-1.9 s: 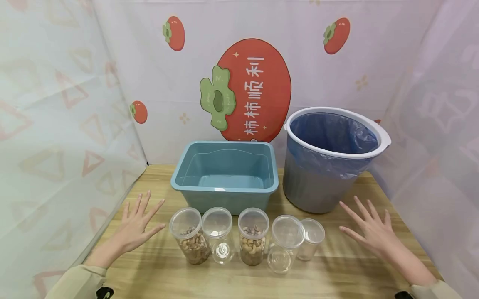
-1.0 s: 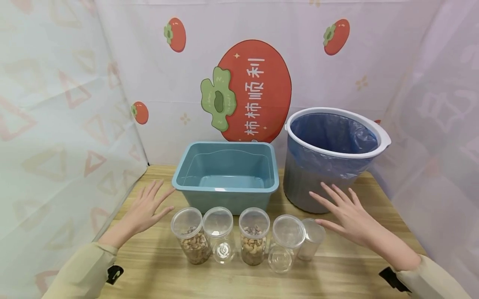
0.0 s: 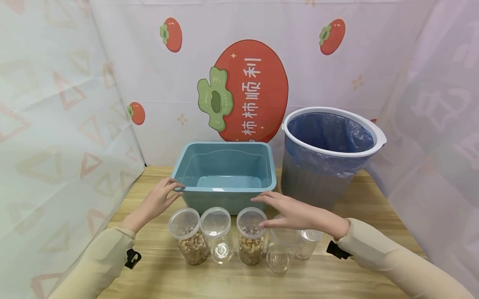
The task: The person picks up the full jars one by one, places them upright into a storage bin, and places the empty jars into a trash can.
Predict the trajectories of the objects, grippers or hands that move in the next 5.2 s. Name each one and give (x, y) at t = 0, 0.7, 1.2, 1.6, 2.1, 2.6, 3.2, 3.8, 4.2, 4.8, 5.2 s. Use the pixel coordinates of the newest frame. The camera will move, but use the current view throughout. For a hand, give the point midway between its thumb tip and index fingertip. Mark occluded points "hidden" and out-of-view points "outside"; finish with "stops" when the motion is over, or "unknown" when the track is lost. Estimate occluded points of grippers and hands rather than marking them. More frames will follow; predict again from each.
clear lidded jar of nuts: (251, 238) (251, 237) (251, 235) (251, 222) (253, 199) (252, 168) (252, 151) (253, 163) (253, 169) (254, 173) (254, 176)
right hand: (256, 215) (246, 226) (248, 221) (248, 203) (249, 176) (250, 138) (249, 122) (247, 144) (250, 154) (251, 161) (251, 165)

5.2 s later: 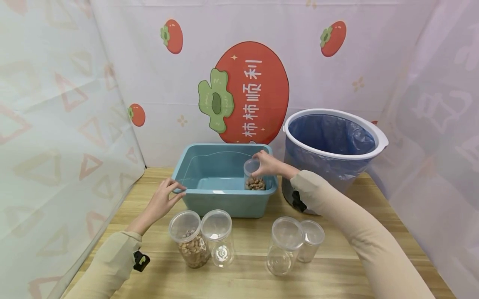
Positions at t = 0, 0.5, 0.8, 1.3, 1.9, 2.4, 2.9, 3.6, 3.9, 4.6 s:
right hand: (252, 167) (252, 170) (252, 169) (248, 167) (229, 177) (208, 193) (188, 211) (179, 225) (179, 228) (179, 221)

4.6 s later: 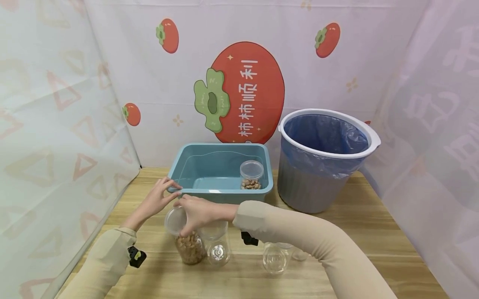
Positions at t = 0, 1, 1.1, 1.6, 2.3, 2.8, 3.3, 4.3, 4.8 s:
clear lidded jar of nuts: (186, 237) (192, 201) (193, 199) (195, 185) (206, 159) (215, 152) (221, 166) (224, 179) (224, 179)
right hand: (175, 221) (189, 179) (189, 175) (194, 158) (206, 128) (213, 126) (215, 147) (219, 173) (220, 173)

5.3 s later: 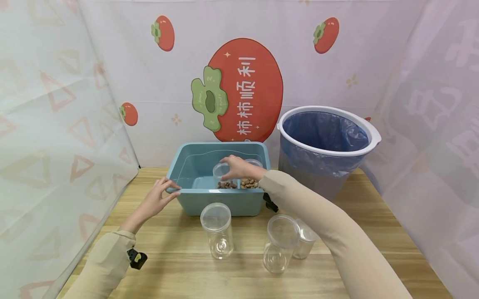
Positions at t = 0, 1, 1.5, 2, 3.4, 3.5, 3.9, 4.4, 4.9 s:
tall empty clear lidded jar: (219, 232) (219, 232) (219, 232) (218, 231) (220, 216) (220, 213) (223, 202) (230, 184) (243, 158)
left hand: (178, 194) (183, 195) (205, 211) (217, 221) (218, 210) (217, 206) (217, 195) (222, 175) (234, 148)
right hand: (219, 172) (249, 164) (292, 153) (329, 155) (342, 157) stops

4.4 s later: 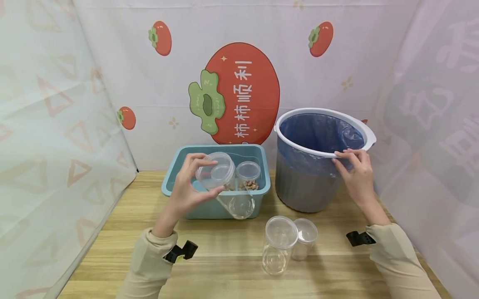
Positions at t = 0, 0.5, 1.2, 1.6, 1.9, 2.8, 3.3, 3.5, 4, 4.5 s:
tall empty clear lidded jar: (228, 186) (239, 159) (261, 120) (282, 110) (288, 112) (298, 129) (309, 149) stops
left hand: (219, 177) (230, 150) (244, 110) (270, 98) (280, 99) (295, 120) (290, 145) (288, 155) (288, 181) (292, 205)

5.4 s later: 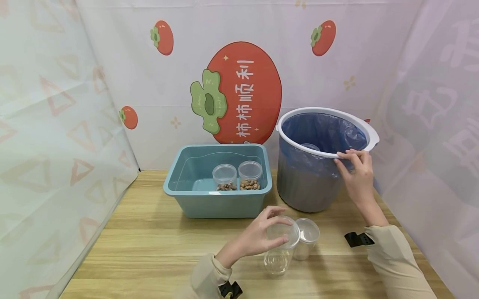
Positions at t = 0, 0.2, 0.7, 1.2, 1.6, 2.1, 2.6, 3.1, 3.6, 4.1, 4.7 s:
tall empty clear lidded jar: (280, 246) (280, 246) (281, 246) (281, 246) (279, 244) (277, 232) (273, 215) (268, 196) (263, 171) (263, 143) (269, 116)
left hand: (291, 234) (291, 237) (289, 237) (289, 238) (287, 236) (283, 222) (273, 201) (263, 182) (255, 157) (251, 127) (255, 103)

